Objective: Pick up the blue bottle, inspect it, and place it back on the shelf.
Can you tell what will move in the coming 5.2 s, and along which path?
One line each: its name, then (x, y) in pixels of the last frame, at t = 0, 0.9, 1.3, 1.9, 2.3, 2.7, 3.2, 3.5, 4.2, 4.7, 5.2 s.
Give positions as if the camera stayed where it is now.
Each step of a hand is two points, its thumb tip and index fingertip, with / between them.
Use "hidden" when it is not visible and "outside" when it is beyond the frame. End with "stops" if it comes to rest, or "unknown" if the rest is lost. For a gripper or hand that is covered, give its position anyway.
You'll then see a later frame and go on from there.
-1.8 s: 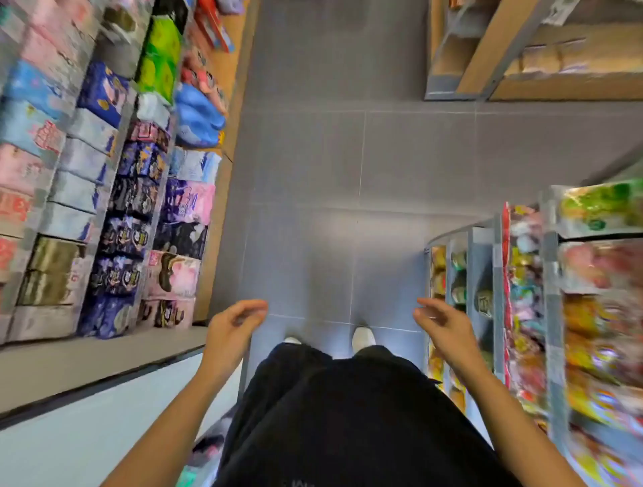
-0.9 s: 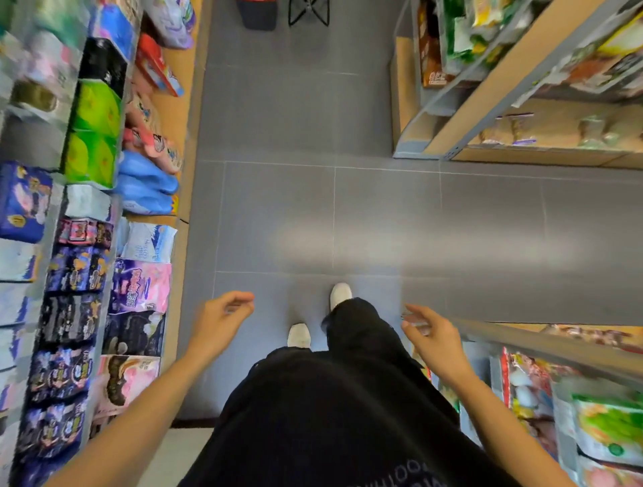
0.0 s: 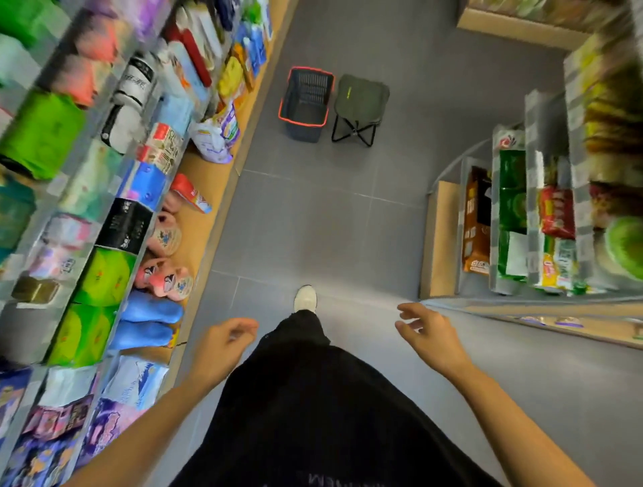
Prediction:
small blue detergent bottle with white cap: (258, 45) (258, 45) (258, 45) (258, 45) (258, 45) (258, 45) (265, 42) (279, 54) (288, 55) (295, 46) (291, 52)
left hand: (253, 334)/(260, 329) (269, 57)/(269, 56) (273, 4)/(274, 0) outside outside (280, 40)/(279, 38) (276, 53)/(266, 54) (285, 45)/(268, 44) (295, 38)/(282, 41) (298, 33)/(287, 33) (288, 43)/(285, 41)
right hand: (397, 324)/(397, 309) (373, 54)/(373, 52) outside outside outside (262, 32)/(247, 24) (266, 35)/(262, 31) (277, 36)/(272, 34) (283, 33)/(279, 30) (293, 26)/(285, 23) (301, 54)/(287, 45)

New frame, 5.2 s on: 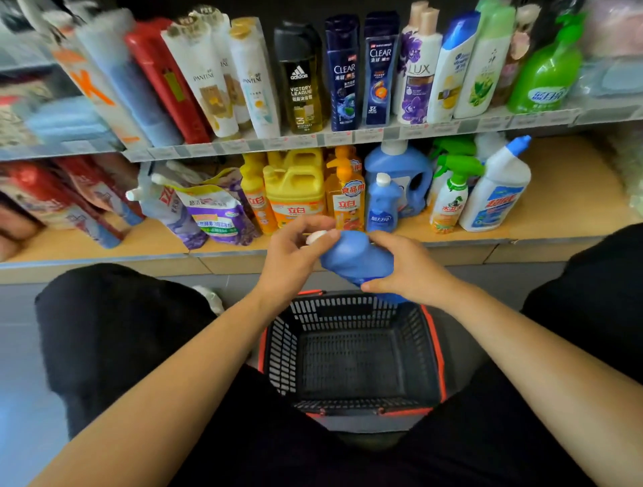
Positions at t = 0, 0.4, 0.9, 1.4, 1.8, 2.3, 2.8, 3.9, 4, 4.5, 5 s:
small blue detergent bottle with white cap: (359, 261) (361, 260) (370, 257) (371, 245) (376, 244) (359, 239) (361, 237) (354, 221) (350, 216) (344, 202) (377, 214)
left hand: (333, 236)/(333, 228) (329, 253)/(331, 242) (319, 213)/(323, 192) (357, 236)/(356, 230) (353, 234)/(360, 232) (368, 238)/(360, 228) (353, 221)/(354, 203) (357, 202)/(356, 195) (352, 194)/(348, 191) (336, 183)/(343, 184) (348, 188)/(355, 186)
right hand: (358, 288)/(357, 242) (367, 287)/(362, 239) (371, 253)/(362, 234) (373, 233)/(370, 236) (395, 228)/(387, 220) (367, 263)/(374, 228) (364, 257)/(367, 216) (369, 214)/(370, 186) (357, 230)/(363, 190) (368, 217)/(374, 191) (362, 225)/(374, 198)

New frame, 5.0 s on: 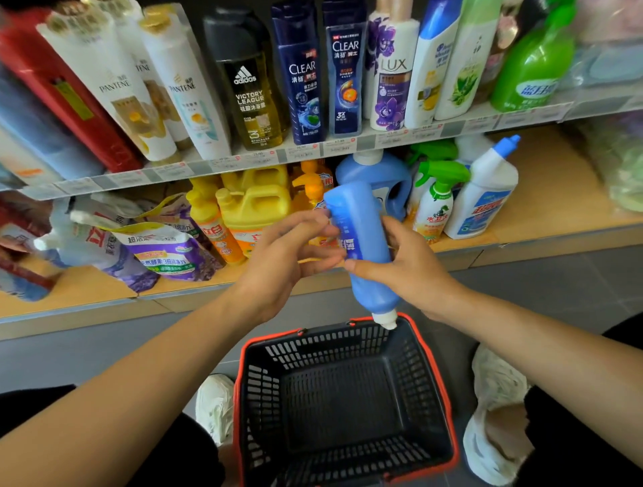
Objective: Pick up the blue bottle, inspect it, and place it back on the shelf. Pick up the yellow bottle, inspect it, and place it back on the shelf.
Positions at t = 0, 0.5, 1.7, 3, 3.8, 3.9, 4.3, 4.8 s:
small blue detergent bottle with white cap: (362, 249) (356, 245) (318, 303) (326, 317) stops
small blue detergent bottle with white cap: hidden hidden (358, 225) (326, 275) (333, 259) (335, 270) (340, 294) (341, 294)
left hand: (323, 221)/(331, 216) (364, 294)/(362, 281) (327, 313)/(317, 288) (336, 306)/(336, 263) (340, 286)/(337, 248) (350, 292)/(335, 264) (358, 304)/(358, 271) (366, 308)/(354, 274)
right hand: (344, 265)/(356, 226) (361, 244)/(345, 231) (364, 230)/(367, 207) (364, 262)/(354, 245) (356, 245)/(370, 239) (355, 231)/(379, 239) (363, 218)/(358, 227) (356, 223)/(373, 233)

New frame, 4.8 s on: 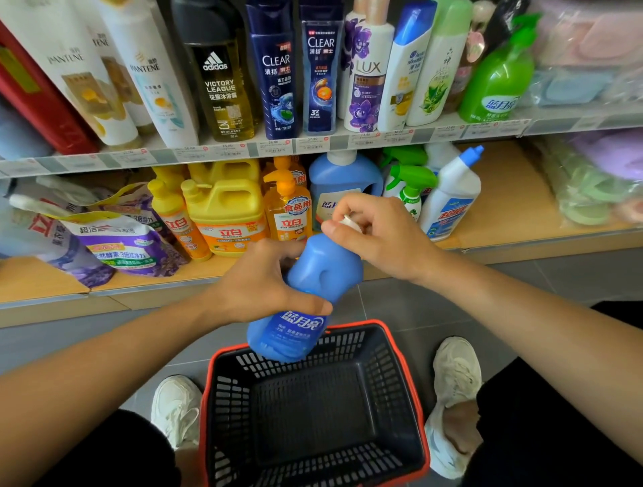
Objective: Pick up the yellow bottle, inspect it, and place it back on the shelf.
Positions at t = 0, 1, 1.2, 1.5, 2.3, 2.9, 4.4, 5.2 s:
small blue detergent bottle with white cap: (306, 293) (309, 261) (308, 263) (302, 273) (302, 226) (327, 247) (325, 268) (306, 246)
left hand: (331, 307)/(320, 273) (318, 285)/(310, 235) (314, 286)/(306, 239) (324, 293)/(294, 267) (285, 211)/(283, 213) (306, 259)/(309, 214) (293, 247)/(332, 235) (295, 277)/(281, 259)
right hand: (324, 222)/(341, 233) (346, 210)/(332, 218) (352, 206)/(330, 217) (354, 205)/(332, 218) (320, 277)/(330, 238) (320, 254)/(330, 197) (314, 263)/(319, 219) (334, 205)/(338, 205)

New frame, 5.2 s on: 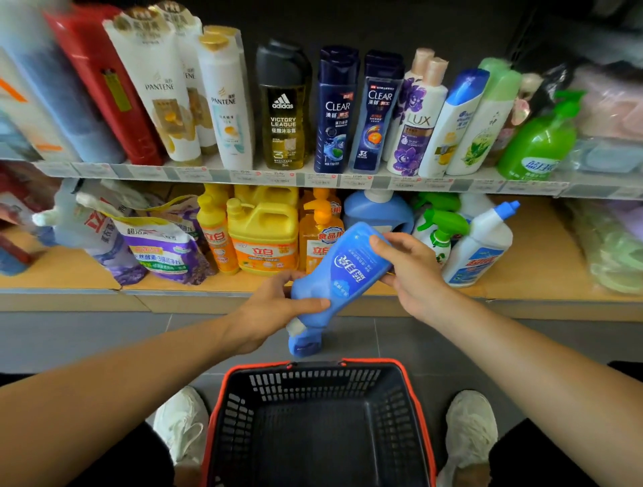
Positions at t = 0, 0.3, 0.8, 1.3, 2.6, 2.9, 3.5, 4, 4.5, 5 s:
small blue detergent bottle with white cap: (340, 276) (299, 267) (255, 302) (272, 326) (292, 350) stops
yellow-orange dish soap pump bottle: (320, 237) (320, 237) (320, 237) (314, 244) (378, 333) (387, 338) (375, 345) (366, 356) (371, 324) (370, 283)
left hand: (326, 305)/(312, 285) (291, 269)/(273, 253) (268, 287)/(256, 265) (277, 331)/(274, 306) (343, 309)/(346, 292) (349, 324)/(361, 302) (331, 242)/(347, 225) (325, 247)/(340, 227) (342, 300)/(337, 246) (348, 300)/(346, 283)
right hand: (370, 241)/(375, 241) (337, 262)/(336, 263) (321, 254)/(338, 217) (315, 258)/(335, 224) (340, 341)/(337, 281) (359, 348)/(341, 280) (369, 321)/(347, 273) (360, 315)/(343, 279) (364, 278)/(359, 247) (376, 257)/(386, 213)

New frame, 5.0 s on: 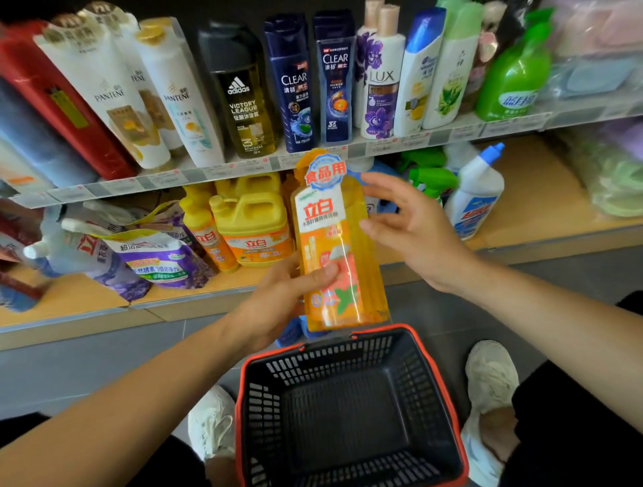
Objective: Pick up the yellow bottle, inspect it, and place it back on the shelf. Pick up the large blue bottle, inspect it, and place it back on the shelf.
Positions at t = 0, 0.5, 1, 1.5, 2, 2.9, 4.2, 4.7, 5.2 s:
yellow-orange dish soap pump bottle: (337, 249) (331, 245) (343, 257) (359, 288) (353, 288) (358, 245) (374, 258) (359, 300) (350, 320)
black shopping basket with red handles: (349, 415) (349, 415) (349, 415) (349, 415) (349, 415) (349, 415) (349, 415) (344, 432) (363, 476)
left hand: (338, 273)/(336, 258) (300, 233)/(329, 234) (312, 245)/(310, 256) (331, 290)/(347, 248) (332, 286)/(344, 254) (345, 322)/(335, 292) (356, 211)/(352, 232) (361, 281)/(352, 291) (344, 298)/(336, 305)
right hand: (358, 226)/(361, 180) (345, 273)/(334, 213) (349, 281)/(346, 222) (338, 291)/(333, 228) (347, 289)/(336, 237) (376, 219)/(374, 193) (404, 269)/(401, 274) (394, 348)/(373, 339) (402, 373)/(386, 358)

